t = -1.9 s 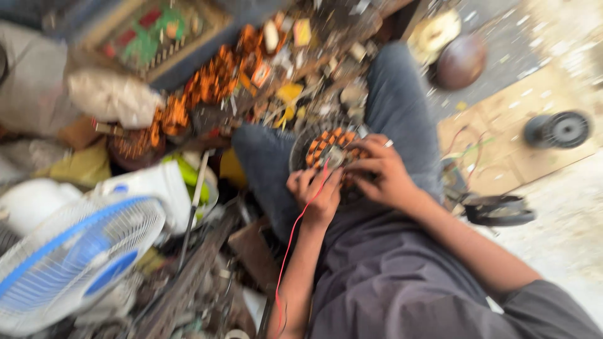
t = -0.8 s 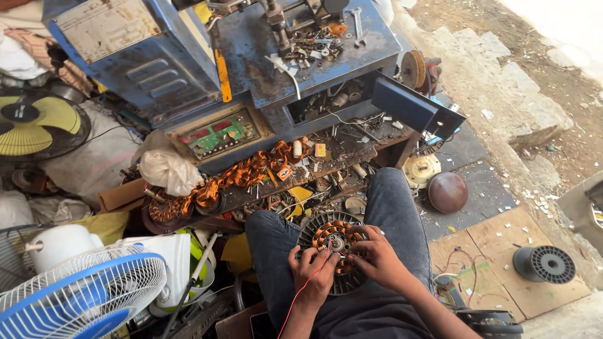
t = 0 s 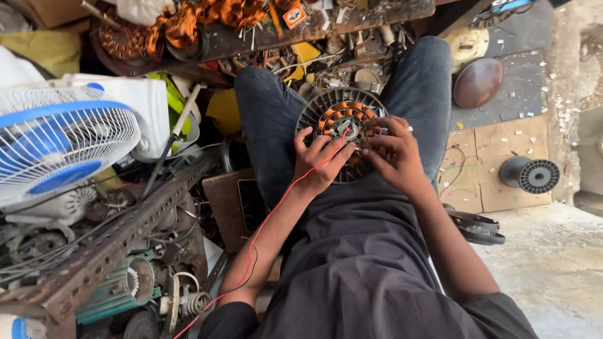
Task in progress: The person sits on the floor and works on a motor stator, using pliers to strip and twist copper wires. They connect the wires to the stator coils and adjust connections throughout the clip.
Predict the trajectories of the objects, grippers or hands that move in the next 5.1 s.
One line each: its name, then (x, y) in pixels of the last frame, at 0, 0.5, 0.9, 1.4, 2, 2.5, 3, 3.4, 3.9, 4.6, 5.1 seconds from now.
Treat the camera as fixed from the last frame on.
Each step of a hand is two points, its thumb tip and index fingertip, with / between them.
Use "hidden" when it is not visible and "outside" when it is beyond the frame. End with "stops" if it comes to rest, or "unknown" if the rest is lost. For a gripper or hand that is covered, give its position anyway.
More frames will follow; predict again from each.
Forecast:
long red lead wire: (269, 216) (267, 213) (271, 216) (272, 215) (274, 214) (272, 213) (272, 217) (270, 219) (270, 219) (261, 231) (261, 231)
small white insulating sleeve: hidden hidden hidden hidden hidden hidden hidden hidden hidden (312, 152) (328, 162)
left hand: (344, 149)/(350, 144) (350, 150)/(354, 143) (345, 146)/(346, 135) (343, 141)/(344, 128) (343, 142)/(347, 127) (344, 143)/(345, 133) (341, 148)/(336, 134) (347, 155)/(343, 148) (353, 159)/(347, 155) (290, 149)/(285, 151) (318, 157)/(313, 149)
right hand: (366, 152)/(367, 142) (366, 151)/(365, 141) (359, 154)/(362, 140) (351, 151)/(354, 141) (351, 150)/(356, 142) (350, 150)/(353, 140) (367, 153)/(365, 139) (366, 156)/(363, 144) (368, 152)/(369, 142) (377, 150)/(386, 147) (388, 149)/(395, 148)

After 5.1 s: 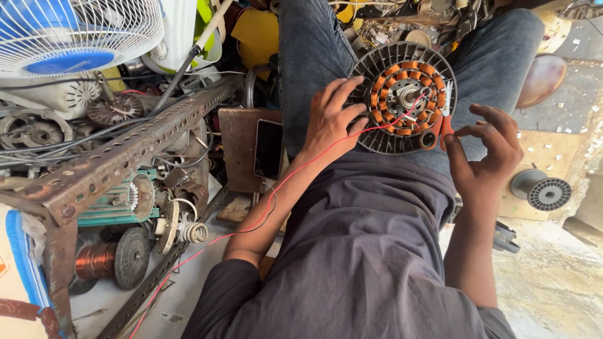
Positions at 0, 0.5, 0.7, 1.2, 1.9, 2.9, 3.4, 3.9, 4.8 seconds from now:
long red lead wire: (281, 185) (299, 189) (296, 175) stops
small white insulating sleeve: (379, 131) (394, 148) (406, 151) (434, 138) (438, 131) (442, 134) (445, 135) hidden hidden
left hand: (364, 122)/(362, 111) (384, 139)/(390, 141) (396, 150)/(397, 141) (407, 130)/(420, 122) (414, 129)/(418, 121) (412, 122)/(419, 117) (414, 125)/(419, 119) stops
right hand: (450, 135)/(459, 136) (399, 158)/(411, 142) (421, 149)/(424, 144) (427, 136)/(430, 129) (428, 131)/(433, 125) (429, 135)/(429, 128) (433, 134)/(437, 130) (430, 135)/(434, 131) (429, 135)/(430, 130)

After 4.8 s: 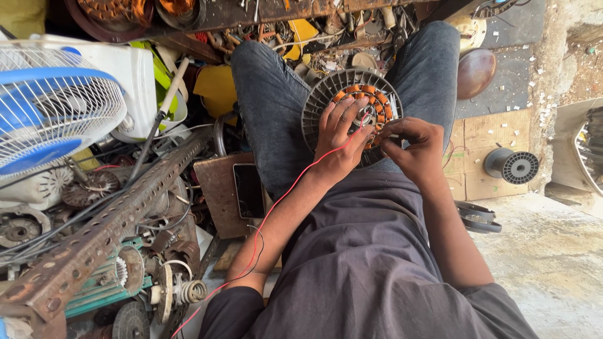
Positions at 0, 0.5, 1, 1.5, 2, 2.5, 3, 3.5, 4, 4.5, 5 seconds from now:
long red lead wire: (276, 203) (277, 205) (277, 205) (279, 202) (264, 197) (270, 205) (266, 193) (258, 198) (279, 212) (279, 207) (275, 202)
small white insulating sleeve: hidden hidden hidden (386, 136) (370, 130) (374, 130) (371, 131) (367, 133) hidden hidden hidden
left hand: (369, 135)/(370, 129) (368, 135)/(370, 128) (368, 135)/(372, 127) (365, 128)/(366, 101) (371, 135)/(384, 102) (377, 138)/(380, 103) (368, 136)/(383, 100) (362, 135)/(376, 101) (359, 142)/(358, 129) (363, 139)/(366, 134) (362, 141)/(361, 127)
right hand: (383, 139)/(382, 135) (379, 139)/(381, 134) (381, 138)/(382, 135) (379, 135)/(382, 131) (379, 135)/(382, 129) (375, 137)/(379, 125) (381, 137)/(382, 132) (370, 140)/(380, 130) (377, 141)/(382, 137) (378, 144)/(400, 146) (374, 144)/(381, 135)

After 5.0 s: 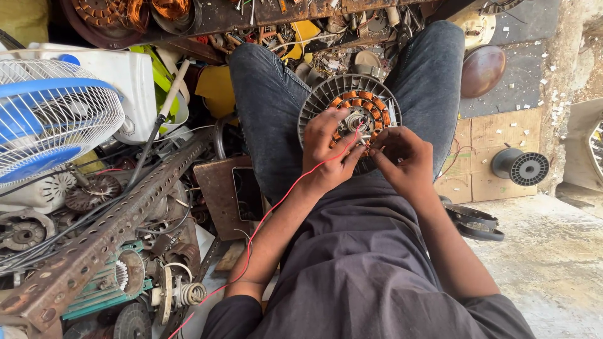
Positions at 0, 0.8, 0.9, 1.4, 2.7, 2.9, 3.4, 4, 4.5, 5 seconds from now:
left hand: (362, 146)/(360, 133) (353, 147)/(353, 134) (353, 150)/(352, 137) (359, 151)/(356, 143) (365, 138)/(365, 131) (366, 137)/(368, 127) (366, 138)/(365, 131) (365, 142)/(369, 134) stops
right hand: (374, 150)/(381, 141) (361, 153)/(367, 139) (359, 150)/(364, 136) (370, 150)/(371, 143) (370, 153)/(373, 144) (371, 155)/(373, 146) (373, 146)/(374, 138) (376, 148)/(379, 141) (385, 140)/(387, 135) (382, 141)/(379, 133)

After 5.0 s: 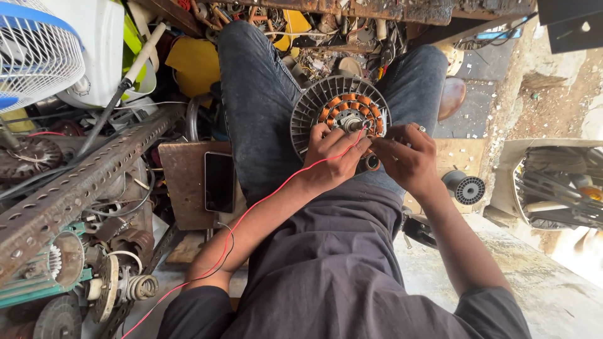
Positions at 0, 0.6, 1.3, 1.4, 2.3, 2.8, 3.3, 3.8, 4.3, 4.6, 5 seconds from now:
left hand: (361, 145)/(368, 136) (366, 147)/(370, 139) (369, 146)/(377, 135) (370, 145)/(380, 133) (369, 149)/(381, 131) (363, 145)/(373, 130) (363, 146)/(369, 133) (364, 144)/(374, 128) (365, 148)/(376, 133) stops
right hand: (374, 145)/(374, 136) (383, 142)/(384, 131) (380, 146)/(381, 144) (380, 145)/(382, 142) (377, 146)/(380, 141) (379, 137)/(388, 138) (375, 155)/(375, 145) (380, 152)/(380, 138) (378, 152)/(380, 138) (380, 150)/(375, 145) (376, 151)/(374, 152)

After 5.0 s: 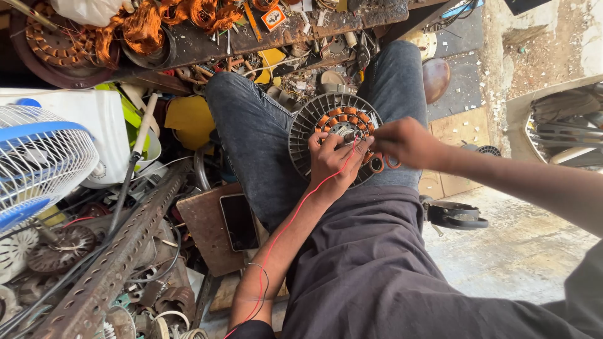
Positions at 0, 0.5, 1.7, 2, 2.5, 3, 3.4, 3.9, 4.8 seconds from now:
right hand: (375, 146)/(374, 147) (371, 142)/(370, 150) (376, 156)/(376, 144) (375, 152)/(378, 141) (377, 163)/(379, 152) (374, 153)/(372, 154) (372, 155)/(373, 157) (372, 154)/(372, 153) (384, 148)/(379, 146)

